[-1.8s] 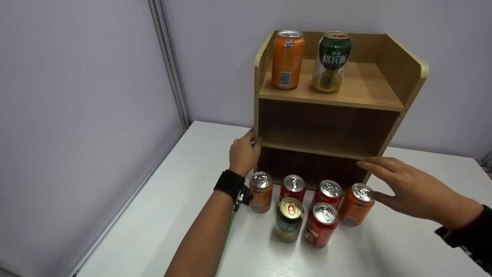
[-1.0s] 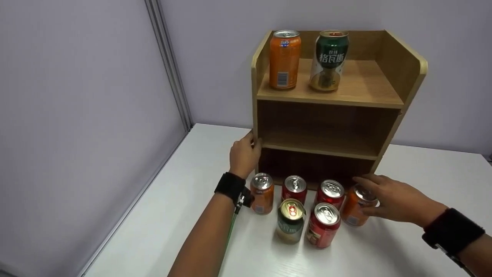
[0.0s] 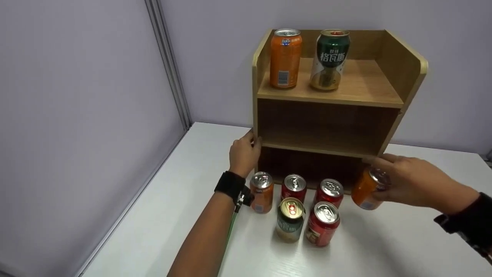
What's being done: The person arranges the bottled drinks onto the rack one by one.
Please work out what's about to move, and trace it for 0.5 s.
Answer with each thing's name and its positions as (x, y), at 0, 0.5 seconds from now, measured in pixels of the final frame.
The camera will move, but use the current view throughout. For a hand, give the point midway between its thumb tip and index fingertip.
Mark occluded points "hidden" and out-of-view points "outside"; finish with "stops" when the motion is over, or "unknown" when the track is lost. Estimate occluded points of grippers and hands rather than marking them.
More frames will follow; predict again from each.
orange soda can: (370, 189) (390, 138)
right hand: (363, 179) (381, 129)

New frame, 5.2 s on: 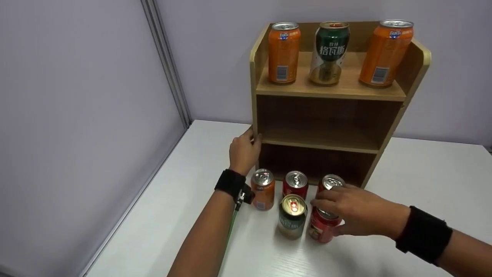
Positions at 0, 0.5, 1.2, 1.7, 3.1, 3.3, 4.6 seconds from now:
red cola can: (324, 222) (325, 222) (329, 202) (306, 142) (283, 124) (280, 122) (278, 117)
right hand: (319, 218) (321, 219) (327, 195) (306, 138) (280, 106) (278, 104) (320, 149)

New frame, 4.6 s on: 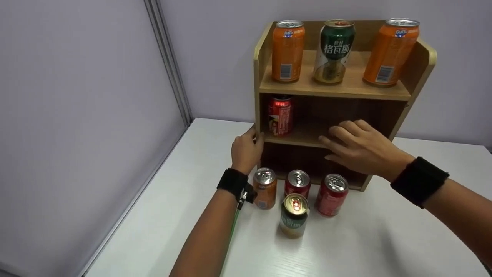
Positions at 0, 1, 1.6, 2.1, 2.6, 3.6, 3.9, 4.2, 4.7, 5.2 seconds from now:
red cola can: (331, 195) (331, 195) (329, 195) (330, 193) (334, 153) (327, 121) (325, 117) stops
right hand: (323, 148) (328, 185) (327, 188) (326, 184) (330, 142) (326, 107) (326, 100) (324, 98) (325, 97) (332, 106)

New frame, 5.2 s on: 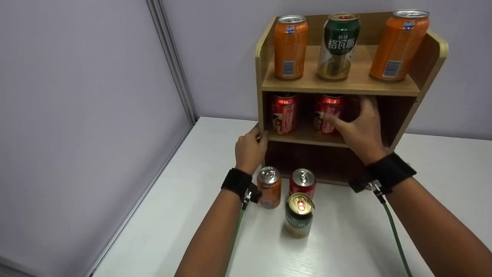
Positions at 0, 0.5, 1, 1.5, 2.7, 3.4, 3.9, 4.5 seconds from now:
green and gold can: (298, 215) (298, 215) (298, 215) (298, 214) (322, 209) (363, 150) (372, 128) (374, 123)
right hand: (337, 103) (335, 139) (305, 188) (290, 205) (312, 201) (360, 141) (372, 120) (371, 111)

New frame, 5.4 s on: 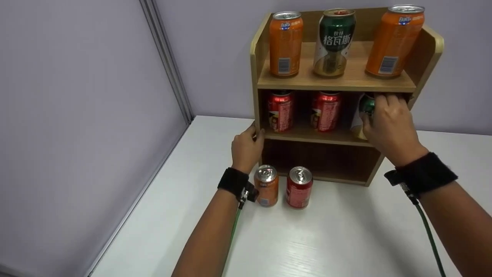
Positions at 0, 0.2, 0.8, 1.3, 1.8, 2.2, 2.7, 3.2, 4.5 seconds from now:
red cola can: (299, 187) (299, 187) (299, 187) (299, 187) (297, 187) (297, 187) (299, 183) (298, 168) (289, 152)
right hand: (369, 108) (369, 109) (353, 118) (309, 160) (298, 182) (297, 182) (299, 177) (297, 163) (293, 157)

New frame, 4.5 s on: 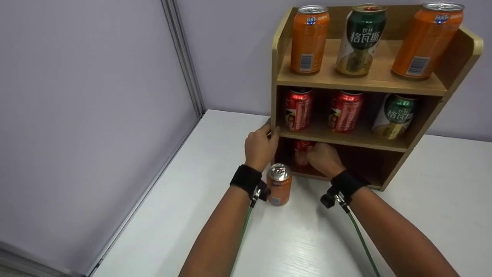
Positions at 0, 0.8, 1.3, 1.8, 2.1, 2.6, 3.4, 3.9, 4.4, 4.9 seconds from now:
orange soda can: (279, 185) (279, 185) (279, 185) (279, 185) (279, 185) (277, 185) (284, 184) (305, 181) (325, 174) (339, 170)
right hand: (307, 157) (299, 153) (308, 147) (302, 159) (288, 169) (273, 174) (281, 174) (303, 171) (324, 164) (339, 159)

